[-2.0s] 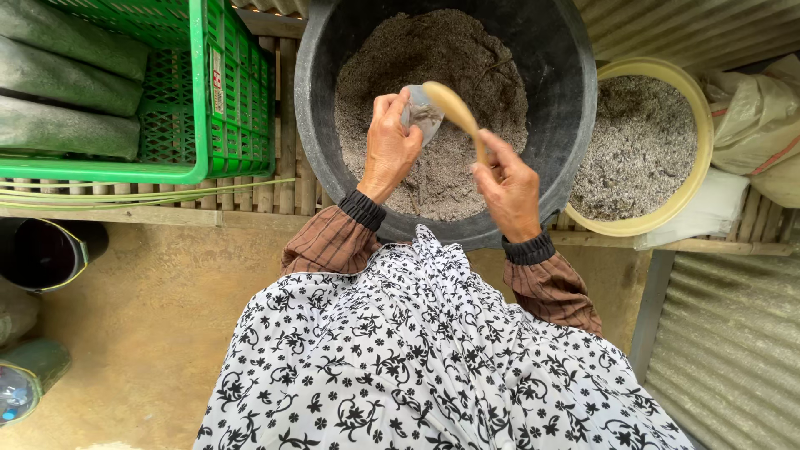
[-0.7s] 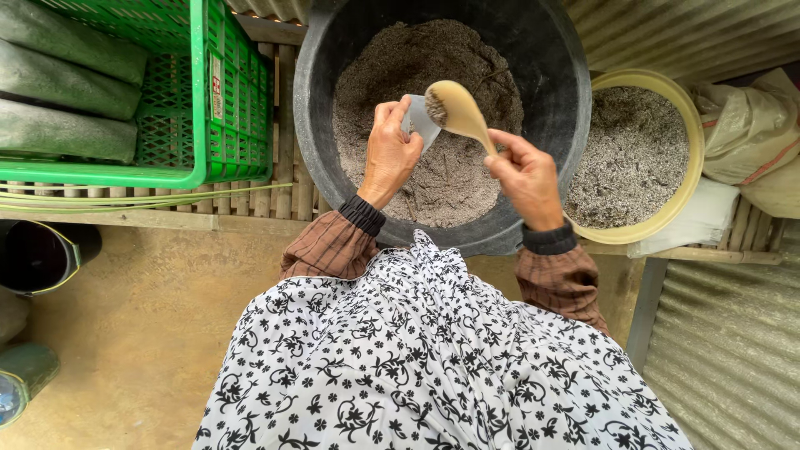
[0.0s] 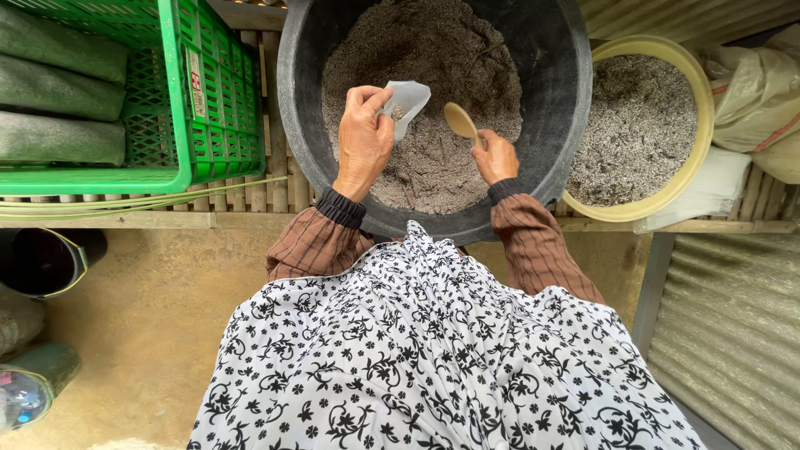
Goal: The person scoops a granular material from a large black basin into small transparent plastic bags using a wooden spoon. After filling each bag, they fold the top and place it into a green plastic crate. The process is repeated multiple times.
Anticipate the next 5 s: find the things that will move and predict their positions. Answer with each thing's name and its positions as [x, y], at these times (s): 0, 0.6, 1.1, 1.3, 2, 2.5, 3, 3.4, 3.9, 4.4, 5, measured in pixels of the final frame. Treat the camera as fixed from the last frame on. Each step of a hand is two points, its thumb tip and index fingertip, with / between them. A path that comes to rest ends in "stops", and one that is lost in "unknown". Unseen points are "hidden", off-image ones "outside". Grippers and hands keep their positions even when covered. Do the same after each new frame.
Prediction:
wooden spoon: [465, 125] [446, 136] [471, 96] [447, 98] [459, 113] [434, 108] [478, 96] [452, 99] [473, 12] [432, 67] [367, 45]
small transparent plastic bag: [402, 108] [392, 108] [409, 99] [406, 101] [400, 107] [393, 111] [407, 107] [414, 100] [391, 106] [385, 101] [379, 101]
left hand: [383, 110]/[391, 86] [385, 123]/[378, 94] [411, 123]/[396, 85] [417, 120]/[393, 80] [385, 116]/[382, 81] [380, 124]/[377, 95] [399, 124]/[390, 89] [412, 119]/[397, 76] [382, 126]/[374, 87] [379, 125]/[373, 83] [373, 127]/[365, 83]
right hand: [476, 146]/[480, 131] [464, 159]/[459, 148] [495, 137]/[490, 115] [466, 137]/[468, 109] [474, 134]/[477, 122] [441, 125]/[438, 115] [498, 130]/[492, 112] [469, 143]/[473, 108] [485, 50]/[485, 26] [453, 81]/[442, 70] [395, 49]/[385, 43]

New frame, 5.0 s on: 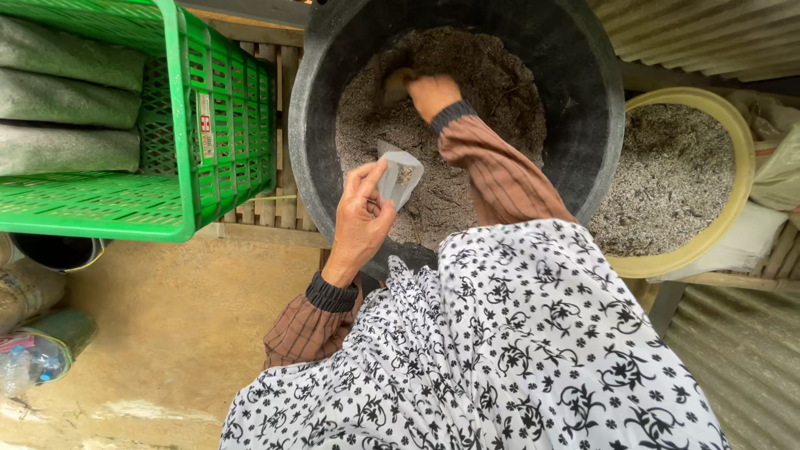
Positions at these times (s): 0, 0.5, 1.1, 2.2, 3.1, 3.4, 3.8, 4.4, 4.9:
wooden spoon: [398, 84] [497, 157] [485, 181] [444, 191] [485, 163] [499, 175] [464, 191] [498, 181] [479, 172]
small transparent plastic bag: [399, 177] [414, 188] [412, 194] [416, 177] [413, 178] [417, 175] [420, 178] [418, 182] [411, 184]
left hand: [389, 203]/[386, 159] [403, 210]/[405, 167] [400, 206]/[400, 167] [420, 195]/[402, 149] [407, 198]/[404, 160] [416, 199]/[405, 155] [426, 198]/[408, 154] [412, 201]/[408, 159] [406, 204]/[406, 171]
right hand: [426, 92]/[417, 83] [515, 190]/[515, 165] [491, 204]/[492, 188] [451, 248]/[467, 208] [489, 185]/[491, 171] [511, 210]/[508, 188] [480, 240]/[481, 208] [507, 225]/[516, 196] [485, 194]/[487, 179]

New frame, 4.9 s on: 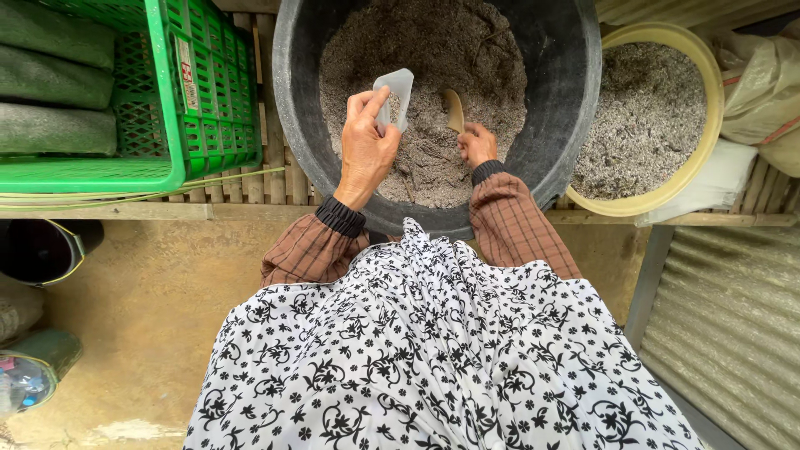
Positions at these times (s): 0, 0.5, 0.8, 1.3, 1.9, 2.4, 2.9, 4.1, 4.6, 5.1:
wooden spoon: [455, 116] [478, 110] [450, 102] [425, 96] [438, 133] [460, 123] [432, 97] [454, 133] [453, 121] [424, 95]
small transparent plastic bag: [394, 100] [392, 99] [394, 94] [395, 98] [387, 98] [387, 95] [393, 94] [381, 94] [379, 96] [382, 89]
left hand: [390, 122]/[387, 88] [394, 119]/[377, 80] [401, 113]/[379, 74] [398, 111]/[376, 70] [383, 119]/[379, 89] [387, 116]/[370, 74] [400, 112]/[376, 70] [380, 122]/[375, 89] [384, 115]/[364, 77] [389, 110]/[362, 66]
right hand: [463, 136]/[463, 123] [493, 144]/[487, 126] [476, 143]/[468, 119] [447, 152]/[455, 113] [450, 156]/[451, 141] [480, 151]/[473, 135] [453, 139]/[453, 107] [469, 152]/[468, 137] [474, 146]/[466, 131] [450, 131]/[444, 109]

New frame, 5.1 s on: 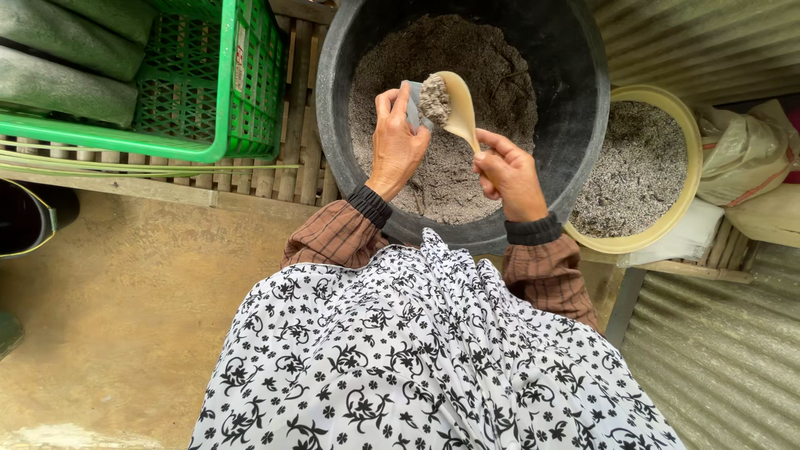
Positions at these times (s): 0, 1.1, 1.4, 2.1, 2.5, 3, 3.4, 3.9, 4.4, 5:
wooden spoon: [460, 117] [433, 87] [410, 95] [452, 119] [488, 158] [487, 145] [464, 131] [434, 129] [466, 136] [468, 137]
small transparent plastic bag: [419, 106] [402, 127] [393, 123] [391, 132] [399, 124] [401, 127] [407, 125] [405, 119] [397, 132] [399, 131]
left hand: [423, 126]/[404, 82] [388, 131]/[401, 91] [379, 132]/[391, 95] [379, 134]/[386, 101] [386, 126]/[391, 99] [391, 135]/[392, 100] [396, 134]/[392, 96] [399, 131]/[393, 93] [381, 141]/[386, 111] [388, 144]/[386, 107]
right hand: [480, 154]/[476, 133] [425, 134]/[446, 107] [409, 139]/[426, 117] [456, 154]/[452, 145] [483, 174]/[486, 167] [491, 171]/[490, 160] [484, 169]/[476, 150] [447, 179]/[456, 147] [472, 161]/[479, 149] [481, 166]/[478, 153]

